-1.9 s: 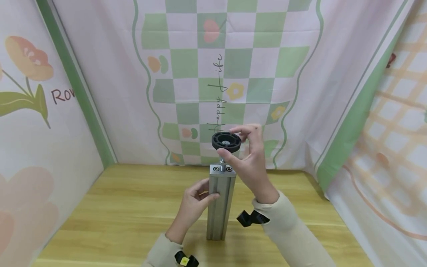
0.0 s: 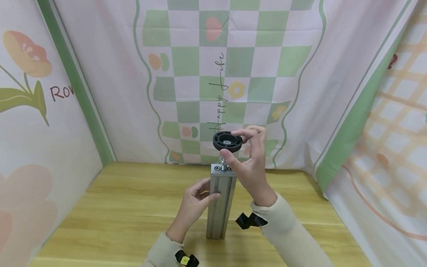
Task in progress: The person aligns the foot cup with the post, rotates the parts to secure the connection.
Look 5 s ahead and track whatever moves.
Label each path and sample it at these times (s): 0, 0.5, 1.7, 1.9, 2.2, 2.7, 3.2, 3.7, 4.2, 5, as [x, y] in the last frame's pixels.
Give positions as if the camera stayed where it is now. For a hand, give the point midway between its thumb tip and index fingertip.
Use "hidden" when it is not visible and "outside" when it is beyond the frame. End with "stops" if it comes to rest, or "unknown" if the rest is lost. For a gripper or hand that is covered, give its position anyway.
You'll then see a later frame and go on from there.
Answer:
right hand: [237, 140] [242, 130] [235, 140] [240, 134] [242, 131] [242, 135] [245, 143] [239, 140] [241, 130] [243, 141]

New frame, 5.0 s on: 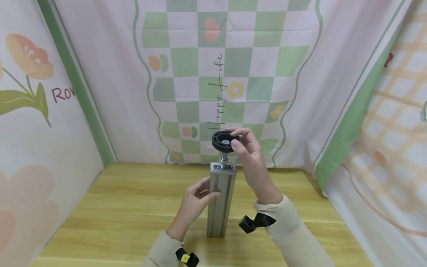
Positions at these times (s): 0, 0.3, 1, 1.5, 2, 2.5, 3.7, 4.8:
right hand: [241, 139] [237, 139] [240, 131] [242, 134] [241, 141] [242, 128] [242, 140] [240, 132]

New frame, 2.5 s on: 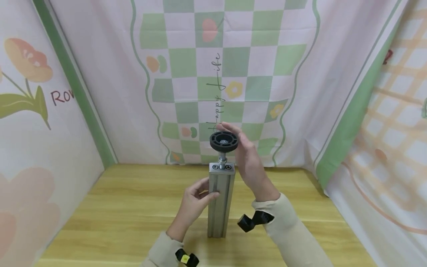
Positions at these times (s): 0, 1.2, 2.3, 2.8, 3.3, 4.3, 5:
right hand: [240, 128] [240, 140] [237, 132] [240, 134] [240, 143] [240, 131] [242, 135]

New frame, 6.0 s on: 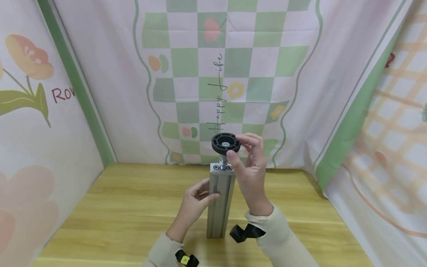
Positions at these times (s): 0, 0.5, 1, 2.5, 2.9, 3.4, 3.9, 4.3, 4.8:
right hand: [242, 143] [239, 133] [241, 133] [245, 131] [237, 133] [240, 135] [243, 144] [235, 149] [240, 132]

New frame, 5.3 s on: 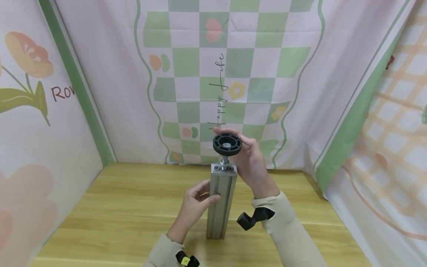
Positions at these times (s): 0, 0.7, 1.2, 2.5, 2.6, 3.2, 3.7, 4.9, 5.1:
right hand: [239, 133] [244, 140] [243, 146] [240, 139] [242, 143] [234, 147] [243, 133] [243, 146] [239, 148]

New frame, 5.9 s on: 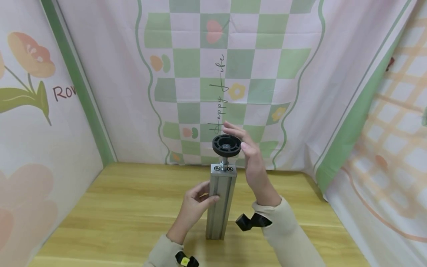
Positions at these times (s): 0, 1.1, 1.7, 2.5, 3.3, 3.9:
right hand: [241, 136] [242, 146] [236, 146] [240, 136] [238, 147] [238, 138]

